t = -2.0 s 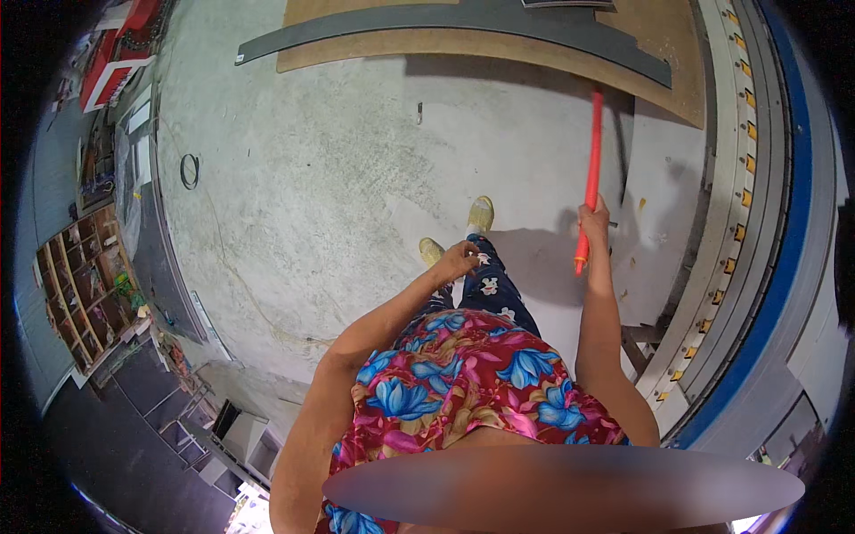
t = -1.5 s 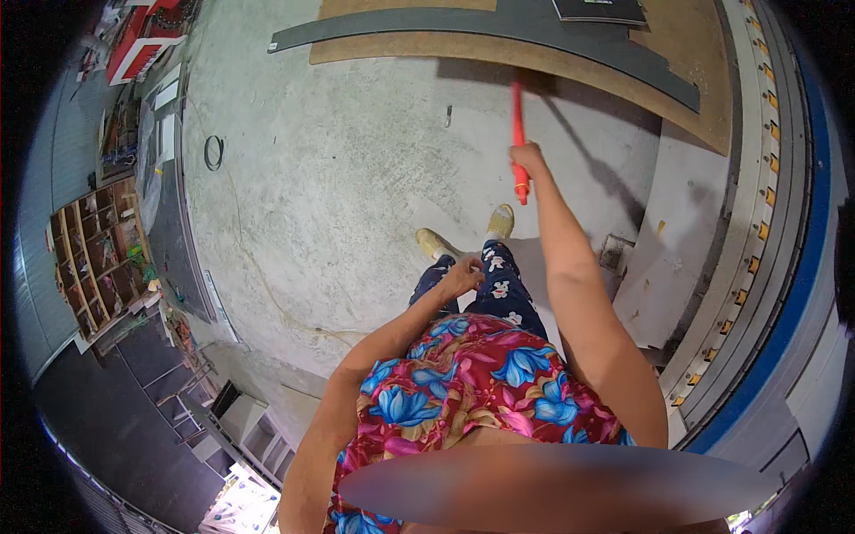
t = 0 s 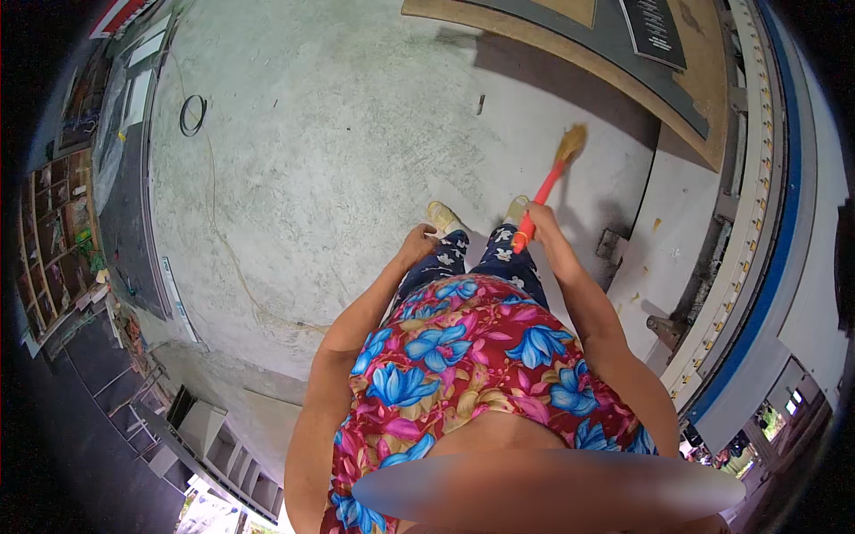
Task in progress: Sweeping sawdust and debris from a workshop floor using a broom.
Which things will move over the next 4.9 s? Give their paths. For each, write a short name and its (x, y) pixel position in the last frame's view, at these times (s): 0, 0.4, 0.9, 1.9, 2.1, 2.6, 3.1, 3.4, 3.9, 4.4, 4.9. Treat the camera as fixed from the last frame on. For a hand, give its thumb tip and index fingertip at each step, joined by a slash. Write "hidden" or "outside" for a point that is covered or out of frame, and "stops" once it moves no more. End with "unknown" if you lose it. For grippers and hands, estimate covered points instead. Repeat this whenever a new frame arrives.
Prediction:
red-handled straw broom: (549, 182) (453, 149) (559, 225) (532, 146) (535, 163) (469, 127) (539, 154) (574, 168) (486, 121) (432, 121) (415, 128)
left hand: (435, 243)/(433, 233) (434, 246)/(432, 237) (433, 244)/(430, 235) (413, 243)/(410, 235) (411, 243)/(408, 235) (386, 220)/(382, 212) (388, 213)/(387, 208) (393, 209)/(392, 204) (380, 255)/(379, 251) (399, 278)/(402, 277) (406, 266)/(413, 269)
right hand: (523, 205)/(526, 204) (464, 195)/(465, 194) (537, 242)/(537, 244) (531, 207)/(530, 200) (512, 183)/(511, 188) (475, 157)/(476, 154) (539, 204)/(542, 199) (557, 200)/(560, 199) (484, 142)/(486, 142) (473, 147)/(471, 147) (482, 150)/(484, 146)

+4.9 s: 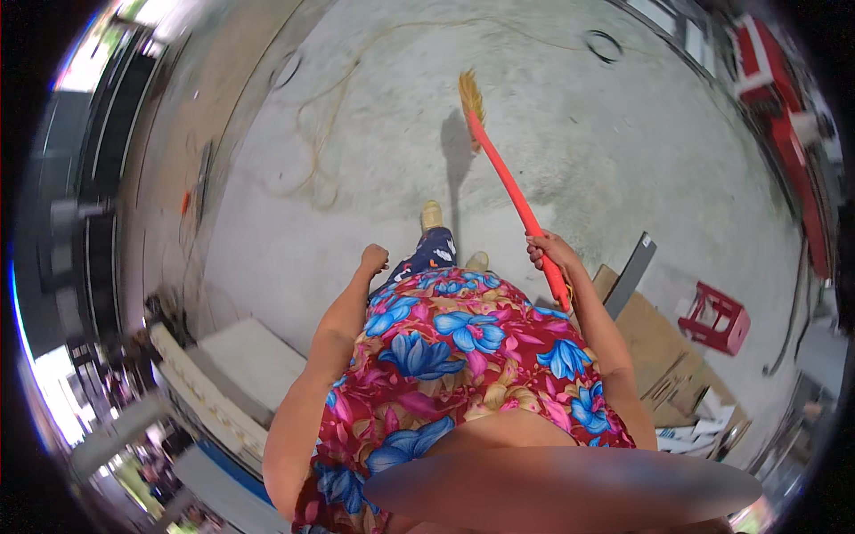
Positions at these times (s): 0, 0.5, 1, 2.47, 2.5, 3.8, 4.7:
red-handled straw broom: (506, 178) (445, 209) (592, 241) (511, 181) (505, 172) (437, 184) (435, 182)
left hand: (385, 253)/(387, 260) (386, 257)/(384, 257) (380, 273)/(378, 270) (490, 265)/(491, 255) (488, 263)/(487, 252) (473, 246)/(465, 246) (480, 239)/(473, 241)
right hand: (529, 240)/(532, 238) (474, 235)/(478, 240) (592, 270)/(594, 274) (480, 224)/(480, 228) (476, 222)/(476, 225) (445, 223)/(446, 232) (453, 209)/(454, 220)

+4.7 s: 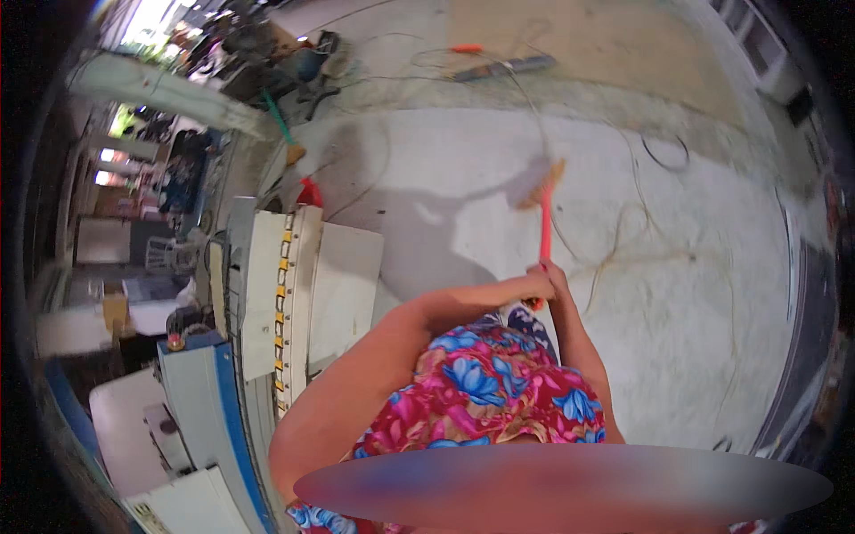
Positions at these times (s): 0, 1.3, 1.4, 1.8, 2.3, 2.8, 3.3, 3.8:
red-handled straw broom: (546, 224) (581, 257) (597, 284) (595, 263) (543, 184) (533, 191) (598, 199) (621, 204)
left hand: (545, 290)/(538, 288) (534, 292)/(531, 290) (536, 299)/(532, 296) (544, 301)/(543, 289) (528, 253)/(520, 248) (523, 245)/(519, 245) (541, 248)/(540, 227) (570, 246)/(571, 224)
right hand: (541, 254)/(536, 262) (546, 264)/(541, 266) (553, 274)/(548, 275) (560, 269)/(553, 272) (508, 220)/(505, 225) (517, 220)/(511, 223) (555, 217)/(554, 218) (575, 219)/(569, 220)

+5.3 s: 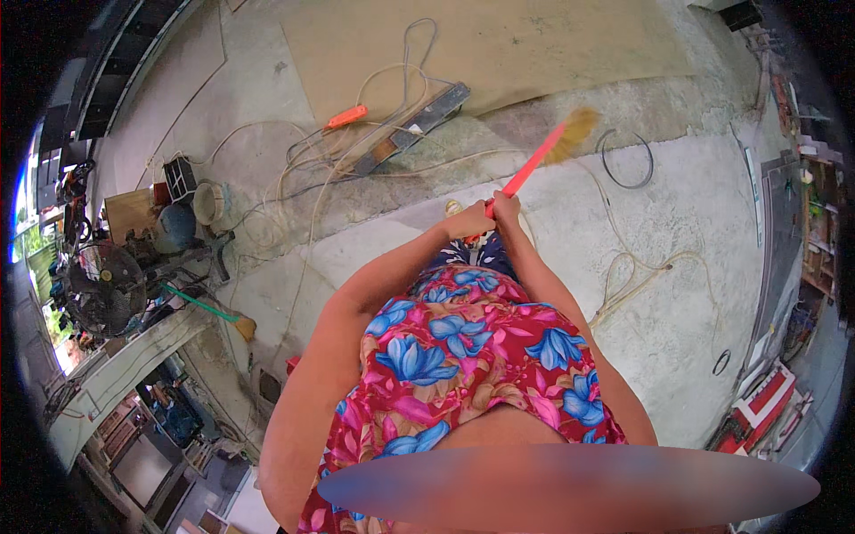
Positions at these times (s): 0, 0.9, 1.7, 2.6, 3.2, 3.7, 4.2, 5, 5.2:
red-handled straw broom: (532, 164) (493, 101) (457, 146) (489, 95) (573, 128) (539, 97) (600, 125) (546, 118) (606, 150)
left hand: (492, 225)/(489, 224) (494, 182)/(480, 161) (495, 222)/(487, 218) (508, 189)/(493, 165) (502, 188)/(507, 159) (549, 174)/(540, 167) (532, 179)/(537, 173) (545, 188)/(537, 190) (555, 184)/(544, 186)
right hand: (493, 190)/(494, 196) (482, 139)/(480, 147) (475, 165)/(475, 173) (486, 139)/(484, 148) (520, 144)/(515, 147) (531, 130)/(528, 135) (551, 142)/(550, 147) (523, 155)/(521, 160) (554, 157)/(551, 160)

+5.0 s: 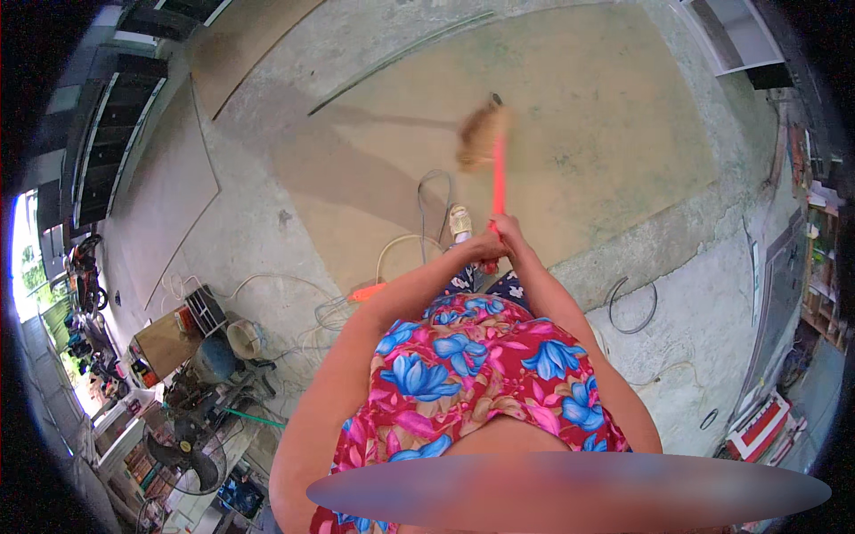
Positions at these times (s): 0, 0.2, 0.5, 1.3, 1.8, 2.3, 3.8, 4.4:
red-handled straw broom: (500, 176) (561, 193) (528, 140) (586, 221) (548, 216) (621, 271) (403, 41) (363, 28)
left hand: (506, 248)/(499, 252) (513, 244)/(505, 247) (487, 236)/(490, 215) (501, 238)/(504, 232) (477, 212)/(476, 215) (488, 220)/(487, 216) (384, 75)/(378, 78) (376, 62)/(376, 63)
right hand: (489, 212)/(488, 216) (517, 209)/(514, 213) (493, 183)/(495, 183) (586, 256)/(584, 262) (553, 273)/(554, 268) (600, 283)/(599, 285) (395, 75)/(398, 77) (367, 53)/(372, 52)

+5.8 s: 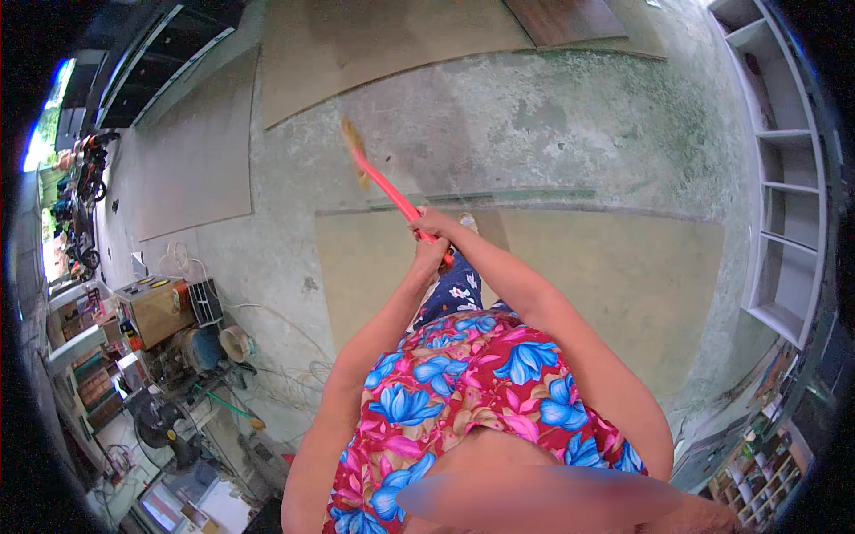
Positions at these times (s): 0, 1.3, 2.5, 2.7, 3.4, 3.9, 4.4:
red-handled straw broom: (390, 191) (483, 193) (437, 216) (477, 191) (480, 191) (433, 190) (510, 168)
left hand: (447, 241)/(446, 243) (514, 256)/(510, 258) (489, 256)/(489, 259) (496, 258)/(493, 259) (499, 259)/(496, 263) (496, 271)/(495, 270) (525, 260)/(521, 261)
right hand: (408, 227)/(407, 218) (484, 227)/(486, 226) (449, 242)/(450, 243) (476, 220)/(474, 219) (475, 225)/(477, 222) (460, 234)/(457, 222) (501, 215)/(501, 210)

